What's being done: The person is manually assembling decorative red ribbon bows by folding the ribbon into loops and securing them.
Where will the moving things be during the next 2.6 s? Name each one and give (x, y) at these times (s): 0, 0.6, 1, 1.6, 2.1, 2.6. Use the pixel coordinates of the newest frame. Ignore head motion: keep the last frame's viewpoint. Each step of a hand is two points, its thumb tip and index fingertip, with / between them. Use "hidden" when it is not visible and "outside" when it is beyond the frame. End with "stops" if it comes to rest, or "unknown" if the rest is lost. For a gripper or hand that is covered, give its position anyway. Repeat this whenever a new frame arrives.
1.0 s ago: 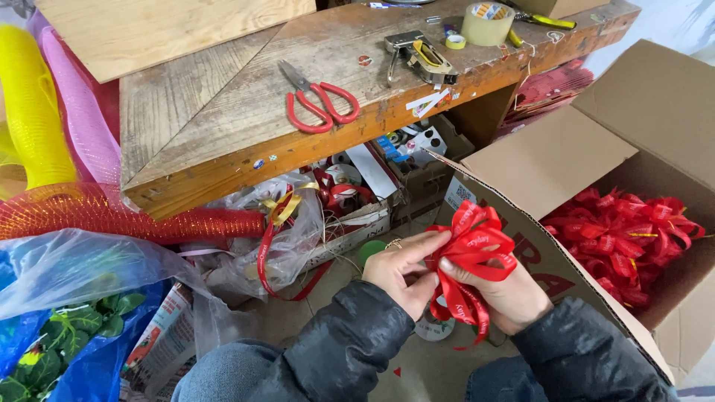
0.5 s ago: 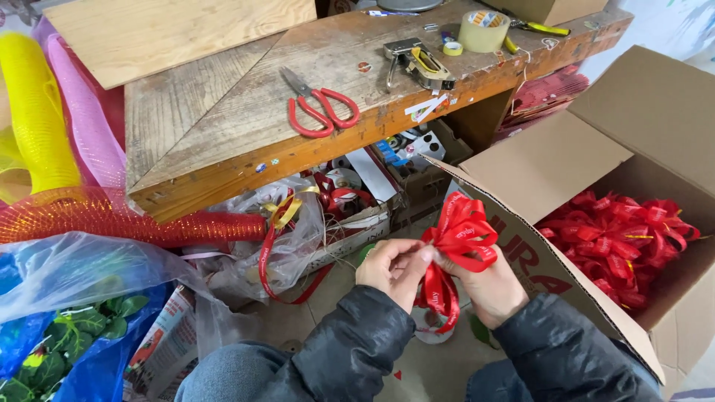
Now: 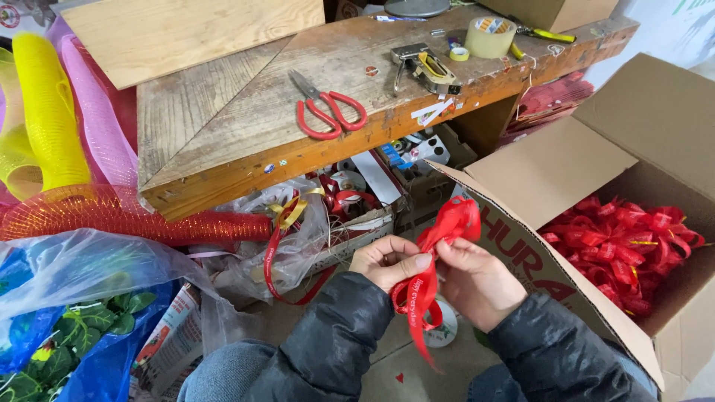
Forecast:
red ribbon bow: (433, 262) (331, 226) (263, 231) (260, 277) (296, 235) (321, 219)
gold twist tie: hidden hidden hidden hidden (401, 271) (415, 233)
left hand: (426, 260)/(420, 255) (333, 228)/(330, 218) (262, 227)/(257, 223) (241, 302)/(245, 300) (291, 245)/(288, 240) (320, 222)/(315, 210)
right hand: (439, 246)/(433, 251) (419, 209)/(413, 210) (384, 240)/(384, 240) (409, 268)/(407, 274) (413, 260)/(412, 259) (439, 209)/(437, 195)

